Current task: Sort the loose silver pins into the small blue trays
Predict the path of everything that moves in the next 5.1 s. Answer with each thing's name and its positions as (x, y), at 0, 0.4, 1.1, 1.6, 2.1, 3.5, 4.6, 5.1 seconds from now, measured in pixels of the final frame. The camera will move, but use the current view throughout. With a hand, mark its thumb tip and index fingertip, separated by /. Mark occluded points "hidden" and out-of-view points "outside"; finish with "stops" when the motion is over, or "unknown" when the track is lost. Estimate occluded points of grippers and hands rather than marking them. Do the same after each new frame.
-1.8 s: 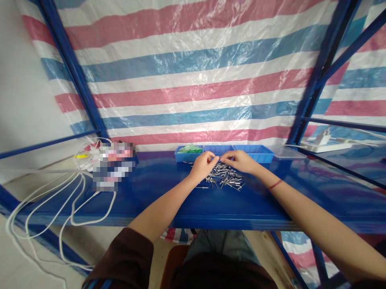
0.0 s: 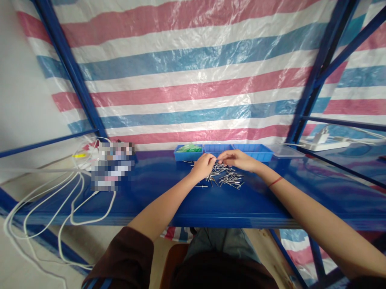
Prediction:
silver pin: (217, 159) (218, 156) (220, 153) (247, 145) hidden hidden hidden hidden
silver pin: hidden hidden hidden hidden (217, 163) (219, 154) (251, 143) hidden
left hand: (215, 159)/(216, 162) (217, 158)/(217, 162) (218, 159)/(217, 156) (219, 172)/(217, 171) (216, 163)/(217, 165) (218, 156)/(218, 156) (224, 175)/(223, 175) (223, 175)/(222, 177)
right hand: (223, 164)/(218, 162) (220, 158)/(218, 158) (224, 156)/(224, 159) (249, 142)/(245, 146) (224, 162)/(223, 161) (219, 161)/(218, 163) (251, 144)/(251, 142) (233, 152)/(231, 154)

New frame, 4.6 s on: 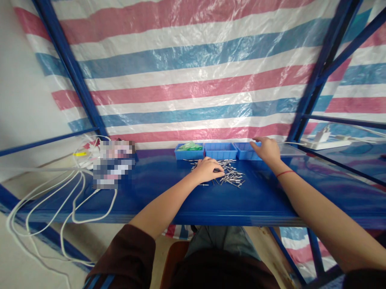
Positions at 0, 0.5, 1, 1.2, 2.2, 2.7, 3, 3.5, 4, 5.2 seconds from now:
silver pin: hidden hidden (219, 158) (219, 155) (222, 151) (253, 144) hidden hidden hidden hidden
silver pin: hidden hidden hidden hidden hidden hidden hidden hidden (222, 163) (218, 151)
left hand: (225, 173)/(224, 173) (224, 174)/(222, 175) (217, 158)/(218, 161) (218, 157)/(220, 160) (217, 156)/(218, 155) (230, 179)/(227, 172) (226, 174)/(225, 175) (224, 174)/(223, 174) (222, 166)/(221, 167) (217, 154)/(217, 152)
right hand: (252, 142)/(252, 140) (234, 150)/(231, 153) (222, 160)/(220, 161) (221, 157)/(220, 158) (222, 152)/(222, 151) (253, 145)/(252, 142) (244, 145)/(245, 141) (227, 156)/(224, 159) (224, 163)/(219, 166) (220, 154)/(220, 155)

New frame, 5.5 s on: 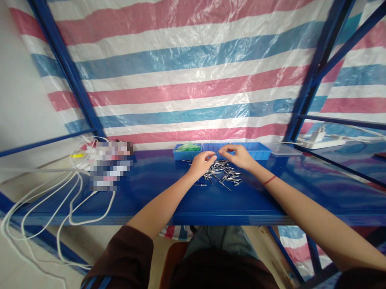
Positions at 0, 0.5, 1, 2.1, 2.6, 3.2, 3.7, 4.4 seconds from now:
silver pin: (220, 152) (245, 141) hidden hidden hidden hidden hidden hidden
silver pin: hidden hidden hidden (217, 155) (216, 154) (222, 148) hidden hidden
left hand: (216, 158)/(216, 154) (233, 192)/(233, 182) (228, 180)/(228, 179) (216, 158)/(217, 158) (215, 154)/(215, 154) (214, 156)/(215, 153) (219, 171)/(217, 171) (212, 159)/(214, 161)
right hand: (221, 151)/(220, 153) (244, 143)/(245, 139) (231, 149)/(229, 147) (218, 157)/(216, 155) (217, 156)/(216, 160) (223, 148)/(222, 149) (237, 144)/(240, 140) (216, 162)/(215, 164)

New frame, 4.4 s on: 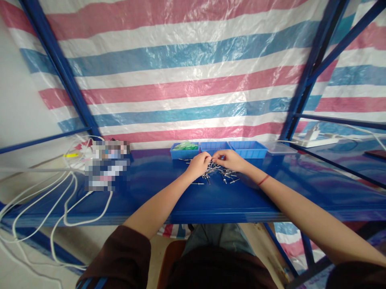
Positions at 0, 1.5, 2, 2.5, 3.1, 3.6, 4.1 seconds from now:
pile of silver pins: (218, 171) (218, 171) (215, 167) (210, 167) (206, 163) (206, 164) (203, 165)
silver pin: (211, 159) (218, 146) hidden hidden hidden hidden hidden
left hand: (210, 158)/(211, 160) (210, 151)/(210, 149) (206, 171)/(202, 164) (206, 179)/(198, 172) (193, 175)/(182, 163) (208, 172)/(203, 158) (192, 162)/(194, 158)
right hand: (213, 161)/(213, 162) (220, 144)/(220, 146) (233, 145)/(235, 142) (220, 176)/(224, 170) (212, 173)/(213, 161) (207, 178)/(206, 159) (203, 177)/(200, 160)

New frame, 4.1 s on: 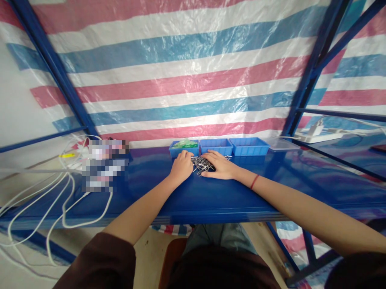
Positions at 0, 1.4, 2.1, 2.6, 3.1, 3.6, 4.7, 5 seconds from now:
pile of silver pins: (202, 165) (203, 165) (219, 168) stops
silver pin: hidden hidden (211, 158) (214, 154) (216, 149) hidden hidden hidden
silver pin: hidden hidden hidden hidden hidden (207, 159) (207, 154) (222, 146)
left hand: (192, 160)/(194, 156) (198, 164)/(199, 165) (200, 174)/(197, 169) (200, 166)/(198, 167) (209, 173)/(205, 169) (208, 160)/(208, 162) (207, 157)/(205, 154) (208, 162)/(208, 162)
right hand: (203, 176)/(199, 158) (204, 172)/(201, 161) (211, 159)/(211, 160) (213, 157)/(214, 154) (214, 154)/(216, 148) (209, 155)/(212, 145) (210, 156)/(209, 160) (222, 145)/(221, 148)

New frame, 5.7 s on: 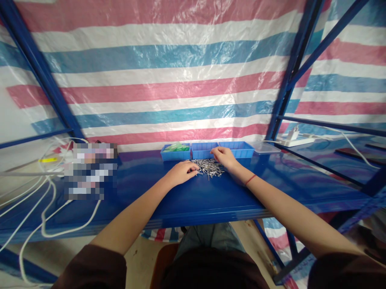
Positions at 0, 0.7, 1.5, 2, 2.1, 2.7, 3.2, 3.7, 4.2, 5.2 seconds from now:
silver pin: hidden (192, 164) (197, 158) (198, 159) (198, 159) (226, 146) hidden hidden hidden hidden
silver pin: hidden hidden hidden hidden hidden hidden (197, 163) (197, 160) (197, 158) (226, 138)
left hand: (197, 172)/(200, 170) (191, 167)/(194, 165) (198, 163)/(198, 160) (197, 161)/(195, 161) (197, 160)/(195, 159) (197, 174)/(194, 175) (196, 164)/(197, 167) (198, 161)/(196, 158) (196, 158)/(195, 158) (200, 169)/(201, 167)
right hand: (212, 150)/(211, 155) (204, 163)/(203, 166) (199, 161)/(198, 162) (200, 161)/(199, 161) (200, 160)/(199, 162) (230, 141)/(226, 146) (199, 167)/(198, 164) (198, 165)/(198, 166) (198, 162)/(197, 164) (223, 139)/(224, 142)

